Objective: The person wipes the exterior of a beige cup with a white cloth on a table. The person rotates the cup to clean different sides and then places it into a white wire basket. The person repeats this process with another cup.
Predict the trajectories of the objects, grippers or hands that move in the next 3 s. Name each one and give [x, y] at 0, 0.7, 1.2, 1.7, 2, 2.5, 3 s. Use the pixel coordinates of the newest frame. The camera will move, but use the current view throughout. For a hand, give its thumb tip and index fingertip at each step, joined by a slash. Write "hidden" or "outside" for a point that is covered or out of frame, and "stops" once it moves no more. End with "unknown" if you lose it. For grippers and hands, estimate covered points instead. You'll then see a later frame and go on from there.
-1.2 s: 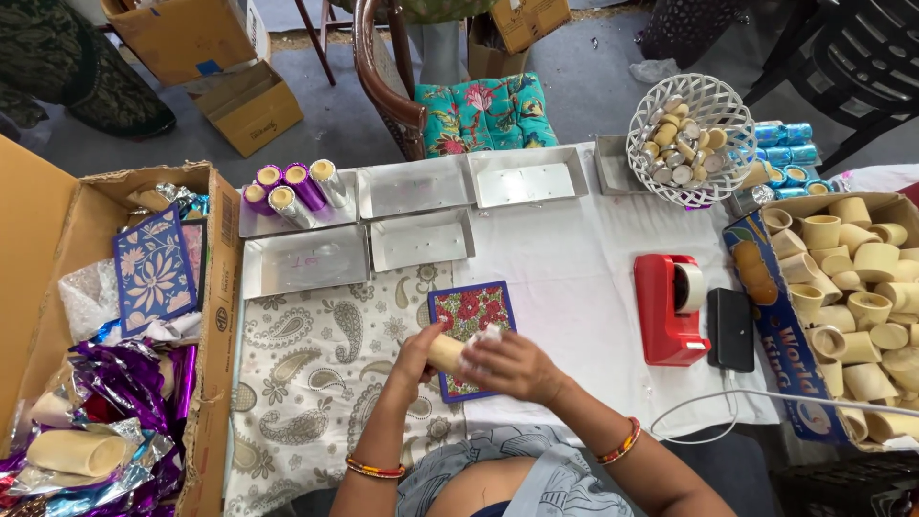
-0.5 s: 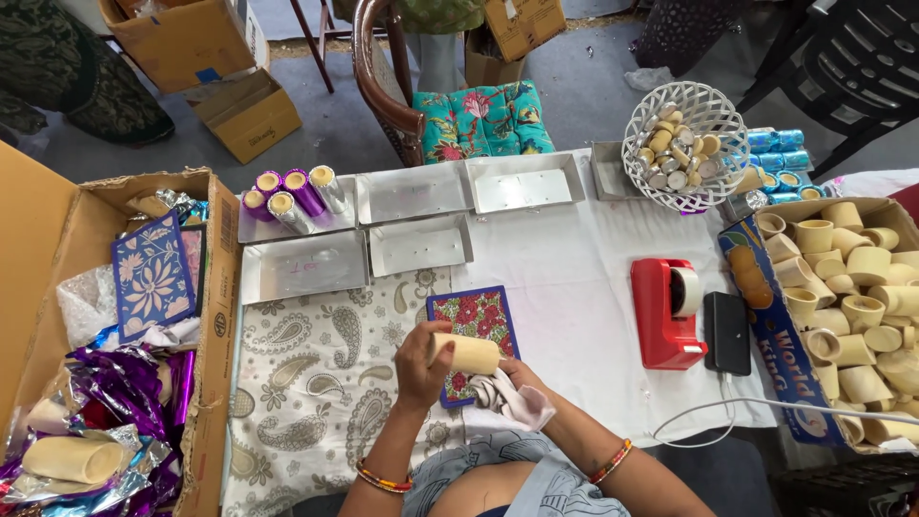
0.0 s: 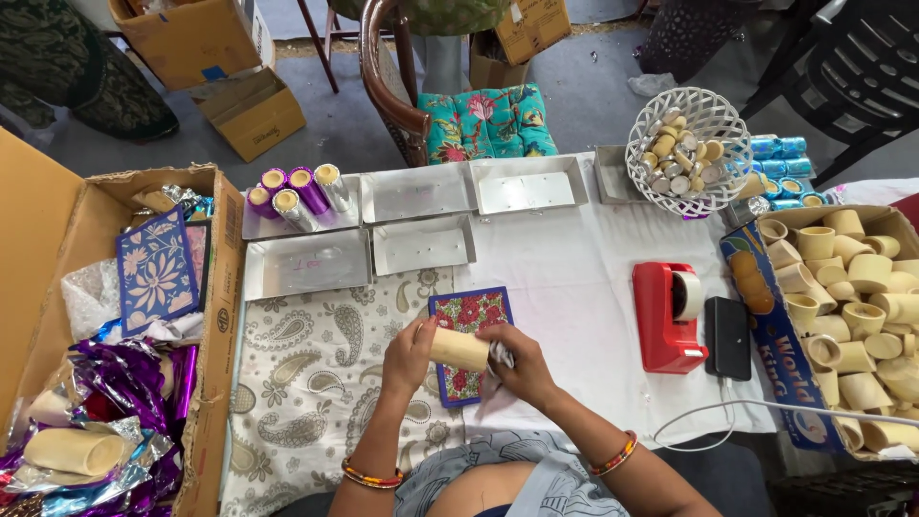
beige cylindrical cup: [459, 349] [467, 346] [479, 359] [469, 333] [463, 334] [469, 329] [456, 332]
white cloth: [495, 366] [493, 398] [509, 354] [510, 394] [502, 353] [468, 339] [475, 316]
left hand: [430, 318]/[428, 319] [440, 328]/[440, 326] [481, 379]/[483, 350] [458, 332]/[478, 315] [471, 357]/[454, 310] [463, 333]/[471, 320] [444, 320]/[463, 312]
right hand: [486, 357]/[479, 334] [489, 346]/[483, 333] [508, 342]/[487, 333] [492, 342]/[476, 348] [504, 326]/[506, 310] [471, 354]/[467, 322] [460, 370]/[458, 337]

